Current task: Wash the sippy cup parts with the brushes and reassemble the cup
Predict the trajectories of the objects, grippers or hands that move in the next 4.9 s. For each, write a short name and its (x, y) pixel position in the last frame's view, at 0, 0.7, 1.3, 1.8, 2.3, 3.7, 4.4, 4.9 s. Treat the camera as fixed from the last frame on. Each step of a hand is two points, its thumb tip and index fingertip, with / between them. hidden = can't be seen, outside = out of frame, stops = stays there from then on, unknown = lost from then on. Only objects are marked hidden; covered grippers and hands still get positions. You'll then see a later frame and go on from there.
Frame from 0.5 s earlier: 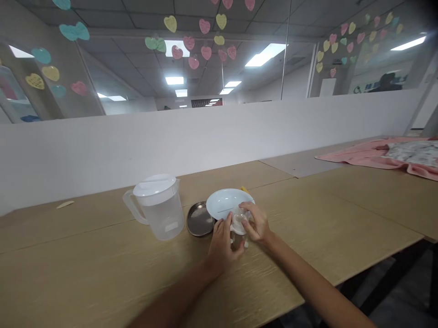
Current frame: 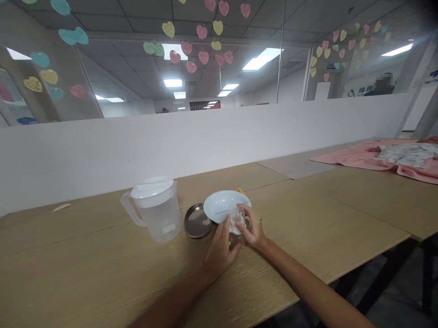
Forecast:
clear dome cap: (237, 217) (237, 218) (256, 205) (237, 208) hidden (226, 209) stops
white collar ring: (236, 224) (236, 225) (238, 224) (238, 224) (238, 224) (237, 219) (257, 193) (261, 192)
clear silicone nipple: hidden hidden (238, 217) (237, 216) (237, 215) (236, 213) (265, 191) (268, 191)
left hand: (241, 244)/(231, 217) (238, 244)/(229, 218) (240, 244)/(233, 218) (240, 243)/(233, 218) (240, 244)/(234, 218) (247, 243)/(242, 222) (247, 244)/(235, 216) (247, 243)/(235, 217)
right hand: (238, 224)/(237, 208) (237, 225)/(238, 208) (252, 213)/(258, 201) (243, 211)/(232, 209) (244, 211)/(236, 212) (237, 230)/(231, 215) (257, 199)/(257, 189) (259, 195)/(259, 195)

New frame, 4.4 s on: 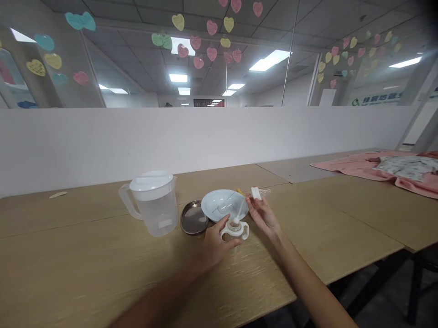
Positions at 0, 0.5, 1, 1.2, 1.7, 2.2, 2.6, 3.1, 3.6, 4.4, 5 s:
translucent lidded pitcher: (155, 204) (155, 204) (155, 204) (155, 204) (155, 204) (155, 204) (155, 204) (155, 204) (155, 204) (177, 199) (174, 200)
white collar ring: (256, 193) (260, 193) (239, 206) (240, 205) (264, 204) (254, 229) (262, 208) (246, 207) (233, 215) stops
clear silicone nipple: (264, 192) (267, 192) (241, 200) (242, 199) (263, 203) (246, 202) (226, 202) hidden hidden hidden hidden
left hand: (242, 243)/(232, 215) (242, 242)/(232, 216) (242, 242)/(234, 217) (240, 241)/(234, 216) (245, 224)/(238, 199) (253, 235)/(252, 231) (230, 203)/(226, 201) (190, 184)/(188, 178) (116, 185)/(122, 181) (185, 187)/(176, 169) (186, 189)/(177, 169)
right hand: (255, 200)/(256, 190) (258, 196)/(257, 196) (237, 209)/(235, 205) (237, 209)/(237, 202) (252, 203)/(266, 196) (242, 233)/(242, 218) (249, 206)/(258, 201) (241, 209)/(247, 204) (239, 210)/(241, 206) stops

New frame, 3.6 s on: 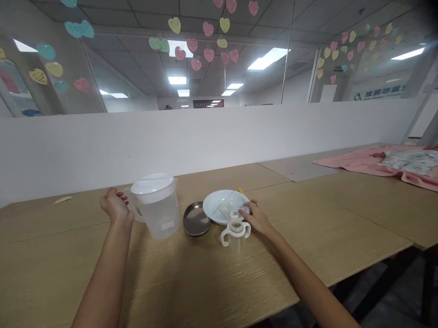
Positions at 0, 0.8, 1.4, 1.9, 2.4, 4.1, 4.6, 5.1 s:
translucent lidded pitcher: (157, 206) (178, 201) (175, 202) (173, 203) (191, 205) (159, 204) (158, 208) (155, 209)
left hand: (117, 189)/(123, 185) (185, 189)/(176, 171) (187, 191)/(177, 171) (186, 190)/(174, 171) (175, 178)/(156, 164) (127, 186)/(120, 186) (131, 189)/(118, 186) unknown
right hand: (241, 210)/(243, 206) (241, 210)/(242, 208) (241, 210)/(241, 208) (242, 210)/(241, 208) (242, 210)/(241, 208) (242, 210)/(241, 208) (242, 210)/(241, 208) (251, 205)/(248, 199)

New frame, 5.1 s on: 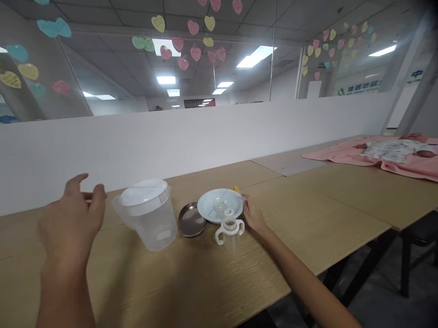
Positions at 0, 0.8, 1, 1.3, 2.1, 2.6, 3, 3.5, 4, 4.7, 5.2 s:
clear dome cap: (219, 207) (219, 207) (219, 207) (219, 207) (219, 207) (219, 207) (219, 207) (219, 207) (219, 207) (217, 192) (215, 183)
straw with white weighted ball: hidden hidden hidden (208, 187) (206, 184) (205, 183) (207, 183) (202, 195) (192, 217) stops
right hand: (245, 202)/(241, 196) (246, 207)/(246, 209) (249, 205)/(249, 207) (253, 204)/(251, 205) (244, 201)/(243, 208) (243, 203)/(246, 207) (246, 203)/(247, 202) (243, 204)/(243, 206) (240, 204)/(242, 207) (246, 201)/(246, 202) (247, 203)/(246, 202)

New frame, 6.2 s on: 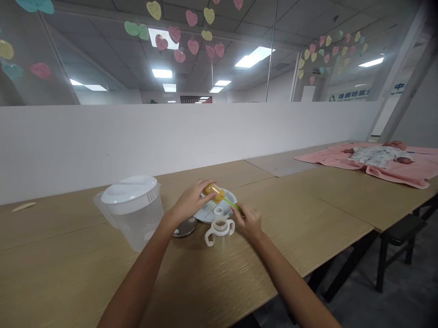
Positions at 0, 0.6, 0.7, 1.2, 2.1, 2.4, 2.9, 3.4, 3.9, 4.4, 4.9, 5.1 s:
clear dome cap: (211, 190) (190, 177) (184, 182) (181, 204) stops
clear silicone nipple: hidden hidden hidden hidden hidden hidden (207, 207) (205, 181) (208, 181) (209, 192) hidden hidden
yellow sponge brush with green handle: (225, 199) (229, 192) (230, 191) (226, 195) (225, 196) (225, 195) (225, 195) (228, 193) (229, 191) (232, 190) stops
left hand: (215, 192)/(218, 185) (194, 181)/(192, 166) (186, 188)/(189, 174) (181, 200)/(182, 197) (203, 208)/(209, 210) unknown
right hand: (233, 209)/(234, 208) (237, 205)/(238, 205) (237, 204)/(238, 205) (234, 206)/(236, 206) (234, 206)/(235, 207) (233, 206)/(235, 207) (234, 206)/(235, 207) (236, 205)/(237, 206) (237, 205)/(236, 207) (239, 202)/(239, 204) (241, 201)/(241, 201) (245, 203)/(241, 201)

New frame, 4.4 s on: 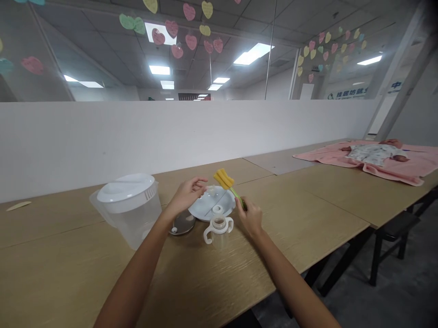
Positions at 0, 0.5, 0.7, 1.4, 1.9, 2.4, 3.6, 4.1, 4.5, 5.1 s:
white collar ring: (218, 210) (218, 210) (218, 210) (212, 214) (208, 190) (209, 182) (180, 223) (181, 221) (184, 219) (185, 222)
clear silicone nipple: (207, 190) hidden hidden hidden (181, 223) (181, 223) hidden hidden hidden hidden
yellow sponge brush with green handle: (230, 188) (232, 187) (231, 187) (232, 188) (228, 195) (219, 201) (226, 193) (226, 193) (226, 193) (227, 190)

